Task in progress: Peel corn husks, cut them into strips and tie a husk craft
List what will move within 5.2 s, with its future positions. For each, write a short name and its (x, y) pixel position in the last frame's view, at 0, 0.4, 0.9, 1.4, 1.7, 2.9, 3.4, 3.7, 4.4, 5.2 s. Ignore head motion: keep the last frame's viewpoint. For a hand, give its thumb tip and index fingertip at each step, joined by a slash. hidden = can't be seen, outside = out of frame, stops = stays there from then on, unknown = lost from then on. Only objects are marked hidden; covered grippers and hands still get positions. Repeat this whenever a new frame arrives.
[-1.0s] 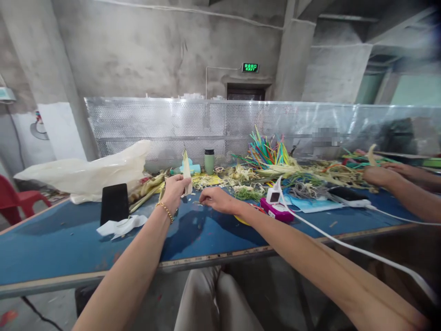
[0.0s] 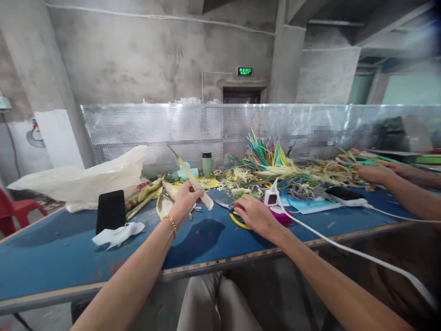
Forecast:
pale corn husk strip: (193, 180) (193, 180) (186, 183) (172, 182) (164, 182) (185, 183) (189, 188) (190, 187) (202, 197) (192, 196)
scissors with red and yellow handles: (236, 214) (236, 214) (239, 214) (244, 199) (232, 203) (237, 211) (242, 206) (234, 216) (234, 231) (234, 231)
left hand: (206, 190)/(202, 190) (209, 187)/(205, 189) (202, 187)/(199, 189) (191, 182)/(189, 188) (183, 176)/(182, 181) (208, 180)/(203, 184) (206, 193)/(204, 195) (205, 196)/(203, 198) (210, 205)/(210, 206) (201, 207)/(197, 207)

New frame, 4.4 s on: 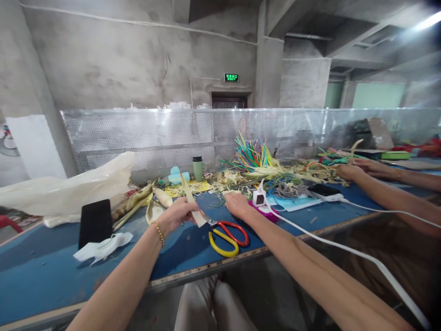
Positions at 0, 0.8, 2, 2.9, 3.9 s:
pale corn husk strip: (191, 201) (181, 201) (193, 206) (198, 219) (202, 224)
left hand: (199, 209)/(199, 210) (191, 211)/(187, 211) (199, 213)/(191, 220) (186, 236)/(194, 239) (203, 240)/(201, 248)
right hand: (228, 203)/(228, 202) (219, 186)/(220, 185) (211, 226)/(212, 228) (204, 231)/(206, 227) (210, 239)/(213, 244)

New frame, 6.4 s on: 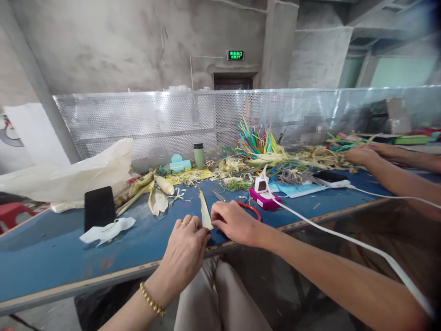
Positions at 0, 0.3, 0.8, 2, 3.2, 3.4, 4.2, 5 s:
left hand: (207, 233)/(208, 238) (207, 234)/(208, 239) (203, 226)/(205, 234) (202, 223)/(203, 231) (198, 227)/(201, 232) (200, 228)/(200, 232) (201, 226)/(206, 228) (204, 226)/(202, 237)
right hand: (214, 222)/(213, 224) (214, 229)/(219, 234) (213, 228)/(217, 233) (209, 225)/(212, 229) (212, 227)/(212, 229) (211, 230)/(212, 228) (211, 230)/(211, 222) (211, 224)/(214, 230)

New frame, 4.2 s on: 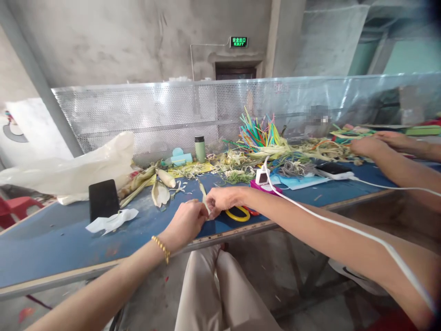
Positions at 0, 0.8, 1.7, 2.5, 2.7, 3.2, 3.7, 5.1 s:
left hand: (202, 216)/(207, 219) (205, 217)/(204, 228) (200, 220)/(203, 222) (203, 221)/(202, 220) (199, 221)/(200, 220) (206, 223)/(209, 231) (210, 229)/(209, 233) (200, 214)/(203, 222)
right hand: (212, 220)/(212, 213) (212, 215)/(216, 221) (215, 216)/(213, 219) (212, 223)/(214, 219) (212, 224)/(215, 215) (212, 223)/(214, 216) (218, 222)/(220, 229) (214, 214)/(215, 219)

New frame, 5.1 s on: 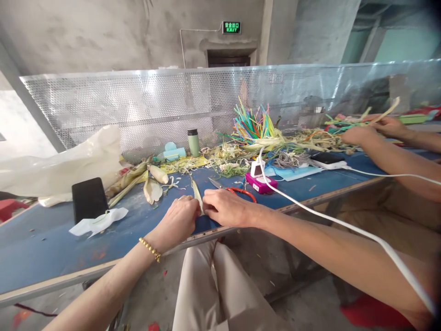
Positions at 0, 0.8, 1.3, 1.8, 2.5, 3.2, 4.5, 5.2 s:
pale corn husk strip: (198, 196) (198, 196) (198, 196) (197, 191) (201, 202) (197, 214) (184, 168) (175, 163)
scissors with red and yellow handles: (233, 193) (233, 193) (233, 193) (233, 193) (233, 193) (233, 193) (229, 192) (211, 197)
left hand: (194, 210)/(197, 218) (195, 216)/(193, 220) (194, 217)/(193, 218) (193, 211)/(198, 214) (205, 235)/(201, 223) (202, 234)/(206, 247) (186, 180)/(182, 182) (182, 180)/(181, 181)
right hand: (208, 209)/(209, 214) (208, 214)/(208, 215) (207, 214)/(208, 212) (209, 223)/(214, 226) (209, 232)/(212, 228) (202, 242)/(210, 248) (227, 197)/(225, 189) (202, 199)/(212, 195)

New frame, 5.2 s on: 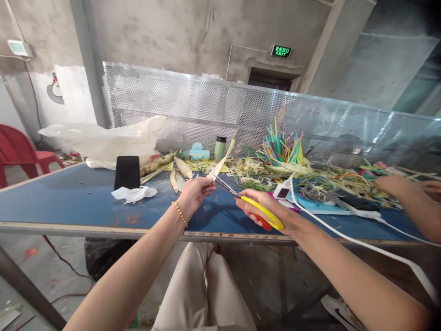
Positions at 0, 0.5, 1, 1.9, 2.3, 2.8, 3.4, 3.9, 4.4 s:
pale corn husk strip: (220, 165) (225, 165) (225, 167) (214, 194) (214, 194) (211, 182) hidden hidden hidden
scissors with red and yellow handles: (248, 203) (250, 204) (249, 205) (248, 201) (253, 208) (258, 214) stops
thin husk tying strand: hidden hidden hidden hidden hidden hidden hidden (233, 165) (218, 175)
left hand: (213, 180)/(212, 181) (214, 183)/(216, 183) (214, 182)/(215, 182) (213, 185)/(213, 186) (222, 178)/(217, 177) (208, 176)/(203, 173) (210, 175)/(208, 177) (214, 180)/(214, 174) (220, 182)/(223, 168)
right hand: (233, 203)/(239, 203) (237, 199)/(238, 201) (235, 198)/(239, 202) (234, 202)/(238, 201) (248, 209)/(246, 203) (204, 191)/(211, 190) (237, 173)/(236, 173) (229, 160)/(228, 168) (218, 177)/(220, 180)

